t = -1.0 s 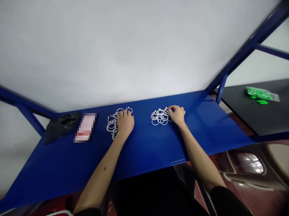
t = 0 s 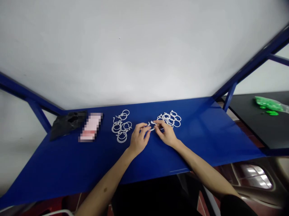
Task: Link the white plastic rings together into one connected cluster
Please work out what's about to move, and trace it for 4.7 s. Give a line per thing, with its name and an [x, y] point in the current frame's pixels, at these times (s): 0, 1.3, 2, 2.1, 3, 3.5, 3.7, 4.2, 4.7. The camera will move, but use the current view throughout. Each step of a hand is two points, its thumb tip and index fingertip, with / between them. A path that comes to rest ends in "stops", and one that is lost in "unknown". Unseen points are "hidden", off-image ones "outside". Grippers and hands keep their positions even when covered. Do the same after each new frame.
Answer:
white plastic ring: [151, 126] [149, 133] [171, 116] [172, 114] [168, 112] stops
white plastic ring: hidden hidden hidden hidden hidden [134, 124] [138, 126] [146, 132] [150, 128]
white plastic ring: hidden hidden hidden hidden hidden hidden [138, 126] [144, 133] [136, 128]
left hand: [148, 131]/[150, 127] [145, 131]/[148, 134] [133, 126]/[132, 122] [133, 127]/[133, 124] [134, 128]/[138, 124] [136, 124]/[137, 122] [136, 123]/[137, 122] [143, 127]/[144, 126] [138, 126]/[139, 124]
right hand: [155, 127]/[153, 122] [153, 133]/[149, 134] [170, 114]/[168, 113] [173, 112]/[173, 111] [173, 111]/[172, 112] [168, 115]/[166, 114] [157, 124]/[154, 122] [150, 131]/[147, 128] [152, 129]/[149, 127]

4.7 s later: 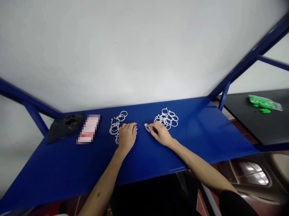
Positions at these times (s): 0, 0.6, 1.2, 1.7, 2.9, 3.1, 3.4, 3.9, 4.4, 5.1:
white plastic ring: [148, 128] [145, 132] [149, 127] [165, 113] hidden hidden hidden hidden hidden hidden
white plastic ring: [135, 128] [130, 131] [131, 132] [132, 132] [144, 131] [145, 133] [146, 129] [160, 114] [155, 114] [155, 114]
white plastic ring: hidden hidden hidden hidden hidden hidden hidden hidden [138, 123] [146, 128]
left hand: [136, 126]/[137, 124] [142, 129]/[145, 132] [143, 129]/[144, 127] [130, 129]/[132, 126] [142, 130]/[141, 134] [142, 131]/[141, 135] [139, 127]/[138, 126] [128, 125]/[128, 123] [138, 127]/[142, 125] [144, 132]/[149, 133]
right hand: [150, 129]/[147, 127] [148, 133]/[146, 132] [152, 126]/[150, 126] [164, 110]/[164, 112] [147, 132]/[141, 128] [147, 133]/[141, 130] [149, 129]/[143, 125] [161, 111]/[160, 112] [151, 123]/[150, 120] [149, 127]/[148, 124]

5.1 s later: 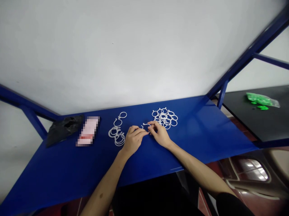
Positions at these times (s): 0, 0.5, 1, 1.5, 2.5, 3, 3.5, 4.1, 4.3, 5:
white plastic ring: [146, 128] [145, 132] [144, 133] [145, 135] [159, 117] hidden hidden hidden hidden hidden
white plastic ring: [123, 115] [123, 115] [123, 115] [123, 115] [128, 116] [143, 128] [141, 129] [141, 130] [148, 124] [153, 124]
left hand: [144, 133]/[150, 133] [141, 128]/[142, 130] [140, 129]/[142, 132] [140, 130]/[143, 134] [129, 119]/[130, 119] [140, 129]/[141, 130] [139, 127]/[140, 127] [139, 129]/[139, 128] [129, 125]/[127, 121] [123, 126]/[123, 127]
right hand: [149, 127]/[148, 124] [147, 130]/[145, 129] [146, 133]/[144, 134] [147, 134]/[146, 136] [157, 116]/[159, 115] [145, 129]/[143, 124] [144, 131]/[141, 128] [144, 131]/[139, 127] [150, 124]/[149, 121] [156, 119]/[155, 117]

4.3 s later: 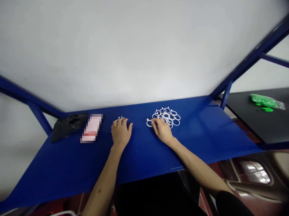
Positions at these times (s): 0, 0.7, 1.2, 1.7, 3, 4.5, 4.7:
white plastic ring: [121, 119] [123, 122] [145, 126] [145, 130] [161, 124] hidden hidden
left hand: [131, 123]/[129, 120] [125, 124]/[125, 125] [148, 132]/[148, 132] [142, 127]/[143, 128] [116, 125]/[119, 121] [143, 128]/[143, 127] [142, 127]/[144, 129]
right hand: [152, 123]/[151, 120] [158, 118]/[157, 116] [148, 127]/[146, 124] [147, 129]/[144, 128] [162, 123]/[158, 124] [151, 130]/[148, 125] [149, 131]/[146, 128]

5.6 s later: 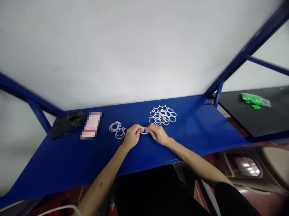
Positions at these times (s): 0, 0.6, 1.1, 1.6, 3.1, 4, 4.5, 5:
white plastic ring: [144, 130] [168, 127] [167, 125] hidden hidden hidden hidden hidden
white plastic ring: hidden hidden hidden hidden [138, 126] [140, 124] [141, 124] [145, 121]
white plastic ring: hidden hidden hidden hidden [138, 131] [142, 130] [143, 128] [129, 127]
left hand: [141, 128]/[143, 131] [118, 129]/[122, 126] [119, 130]/[121, 127] [121, 129]/[122, 128] [136, 124]/[134, 125] [136, 128]/[138, 119] [142, 130]/[138, 130] [127, 125]/[128, 124]
right hand: [147, 131]/[143, 131] [170, 129]/[168, 129] [168, 127]/[166, 127] [167, 127]/[163, 125] [142, 127]/[141, 123] [143, 127]/[143, 123] [143, 126]/[143, 123] [148, 123]/[147, 118]

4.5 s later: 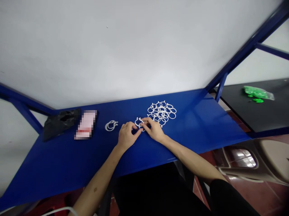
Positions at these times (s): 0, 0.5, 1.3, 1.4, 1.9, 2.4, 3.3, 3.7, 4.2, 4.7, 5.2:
white plastic ring: [139, 122] [143, 119] [139, 130] [139, 130] [168, 121] stops
white plastic ring: [141, 127] [126, 125] [120, 132] [120, 132] [120, 132] [126, 131] [138, 127] [138, 130] [165, 114] [173, 117] [173, 118]
left hand: [140, 128]/[136, 129] [124, 123]/[125, 122] [135, 127]/[137, 130] [135, 127]/[138, 131] [118, 127]/[126, 123] [125, 126]/[125, 127] [135, 125]/[137, 125] [136, 128]/[138, 131] [116, 122]/[118, 116] [114, 122]/[114, 121] [109, 118]/[109, 119]
right hand: [141, 125]/[141, 121] [146, 121]/[146, 116] [142, 131]/[139, 133] [142, 132]/[140, 133] [166, 121]/[164, 120] [172, 119]/[172, 120] [142, 127]/[138, 124] [142, 131]/[138, 127] [165, 115]/[161, 111] [174, 113]/[175, 115] [180, 112]/[178, 113]

